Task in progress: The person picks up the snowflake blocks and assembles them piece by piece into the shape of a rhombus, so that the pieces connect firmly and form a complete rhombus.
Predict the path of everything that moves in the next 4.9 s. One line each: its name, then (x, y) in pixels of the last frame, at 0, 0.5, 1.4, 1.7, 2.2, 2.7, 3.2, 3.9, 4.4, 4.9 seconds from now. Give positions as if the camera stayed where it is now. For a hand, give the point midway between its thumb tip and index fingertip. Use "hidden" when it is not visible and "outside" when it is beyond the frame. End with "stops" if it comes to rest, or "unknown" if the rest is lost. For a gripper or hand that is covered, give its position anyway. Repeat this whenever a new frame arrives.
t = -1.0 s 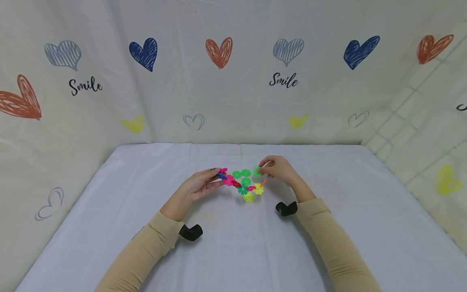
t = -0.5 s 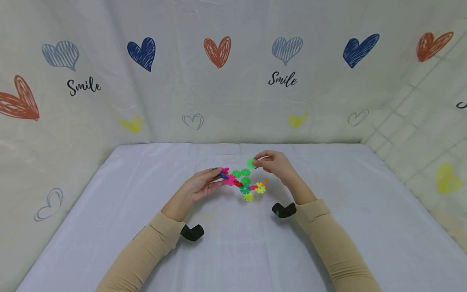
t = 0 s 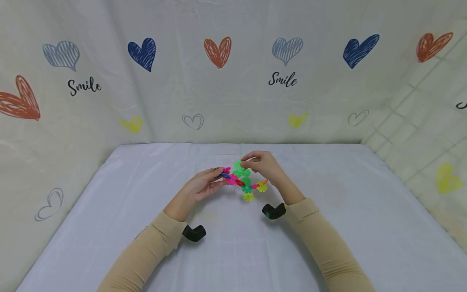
multicolored snowflake block assembly: (239, 182) (239, 183) (240, 181) (241, 182) (239, 181) (232, 175) (229, 174) (227, 171) stops
light green snowflake block: (239, 165) (236, 167) (235, 168) (235, 168) (233, 167) (224, 163) (219, 160) (216, 159) stops
left hand: (228, 169) (230, 170) (231, 170) (231, 170) (228, 169) (219, 166) (214, 163) (212, 162) stops
right hand: (247, 162) (243, 164) (243, 165) (243, 166) (245, 163) (263, 162) (262, 179) (257, 196) stops

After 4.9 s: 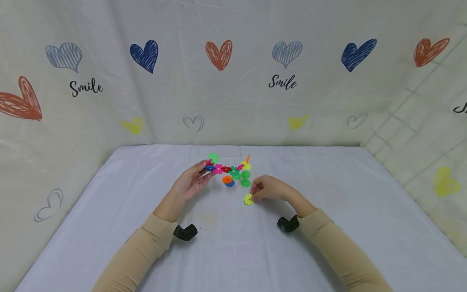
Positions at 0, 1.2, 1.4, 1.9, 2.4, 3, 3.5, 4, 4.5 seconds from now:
multicolored snowflake block assembly: (226, 170) (238, 178) (239, 179) (241, 182) (241, 183) (240, 184) stops
light green snowflake block: (214, 158) (226, 166) (229, 167) (232, 168) (232, 169) stops
yellow snowflake block: (249, 200) (247, 165) (245, 165) (244, 168) stops
left hand: (211, 161) (226, 170) (228, 171) stops
right hand: (259, 198) (258, 163) (255, 165) (254, 169) (253, 171) stops

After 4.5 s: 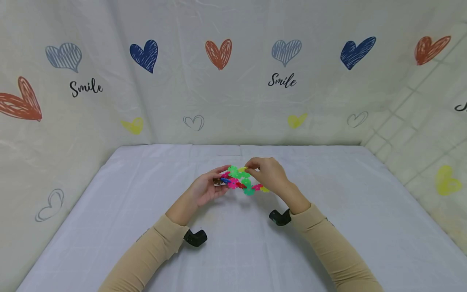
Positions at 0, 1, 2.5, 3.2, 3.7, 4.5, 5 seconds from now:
multicolored snowflake block assembly: (240, 186) (239, 185) (237, 187) (236, 188) (231, 187) (228, 189) (228, 190)
light green snowflake block: (233, 171) (233, 172) (232, 175) (232, 175) (222, 175) stops
yellow snowflake block: (242, 170) (242, 171) (239, 173) (239, 172) (229, 171) stops
right hand: (251, 171) (251, 175) (247, 177) (247, 176) (258, 168) (258, 183) (254, 183)

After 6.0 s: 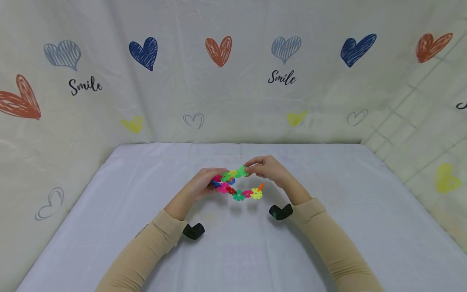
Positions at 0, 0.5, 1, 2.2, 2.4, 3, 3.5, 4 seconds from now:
light green snowflake block: (226, 176) (227, 178) (227, 179) (226, 184) (225, 185) (225, 185) (224, 184) (217, 179)
yellow snowflake block: (233, 174) (233, 174) (233, 175) (234, 179) (232, 180) (233, 180) (232, 178) (223, 174)
green snowflake block: (242, 171) (242, 173) (242, 173) (237, 175) (236, 175) (237, 175) (237, 175) (230, 170)
left hand: (233, 171) (236, 173) (236, 175) (239, 180) (237, 181) (238, 181) (236, 179) (227, 174)

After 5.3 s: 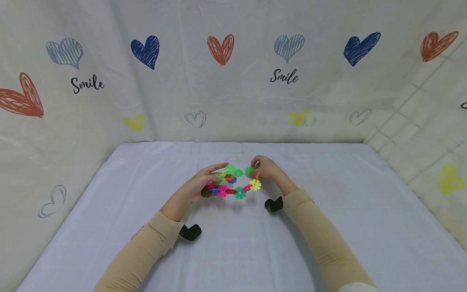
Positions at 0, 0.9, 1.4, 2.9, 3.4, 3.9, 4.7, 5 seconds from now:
light green snowflake block: (220, 179) (221, 181) (222, 183) (224, 186) (224, 188) (223, 189) (218, 188) (211, 184)
yellow snowflake block: (224, 174) (225, 173) (226, 175) (227, 178) (227, 180) (227, 180) (221, 180) (213, 176)
green snowflake block: (230, 169) (230, 169) (232, 170) (233, 173) (234, 174) (234, 174) (228, 174) (219, 170)
green snowflake block: (249, 171) (244, 166) (244, 168) (240, 171) (240, 172) (239, 172) (234, 171) (225, 167)
right hand: (257, 172) (251, 167) (251, 171) (248, 174) (248, 176) (247, 176) (245, 171) (251, 161)

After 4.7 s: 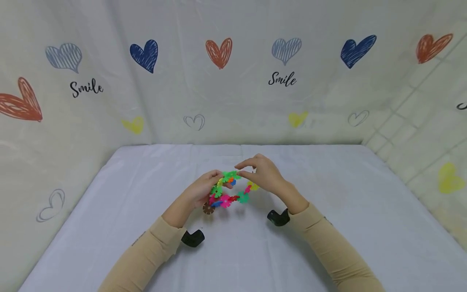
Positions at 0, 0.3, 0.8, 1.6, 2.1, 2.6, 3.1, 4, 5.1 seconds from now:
multicolored snowflake block assembly: (228, 196) (221, 193) (220, 183) (229, 185) (227, 185) (232, 190) (234, 193) (227, 192) (231, 193)
light green snowflake block: (217, 191) (210, 186) (208, 179) (217, 182) (217, 185) (222, 190) (223, 193) (218, 191) (223, 192)
yellow snowflake block: (220, 182) (213, 178) (209, 171) (218, 174) (218, 177) (222, 182) (226, 185) (218, 184) (223, 184)
green snowflake block: (227, 176) (218, 172) (213, 164) (222, 167) (222, 171) (228, 173) (233, 178) (222, 178) (227, 179)
green snowflake block: (233, 174) (224, 169) (219, 160) (227, 162) (227, 167) (232, 170) (236, 174) (228, 171) (232, 173)
green snowflake block: (237, 176) (237, 176) (237, 176) (237, 174) (238, 171) (238, 169) (240, 170) (247, 160) (237, 164)
left hand: (230, 178) (221, 174) (218, 164) (227, 164) (226, 167) (234, 171) (240, 177) (235, 172) (238, 172)
right hand: (244, 172) (249, 163) (249, 171) (248, 172) (248, 170) (251, 168) (251, 169) (255, 160) (243, 161)

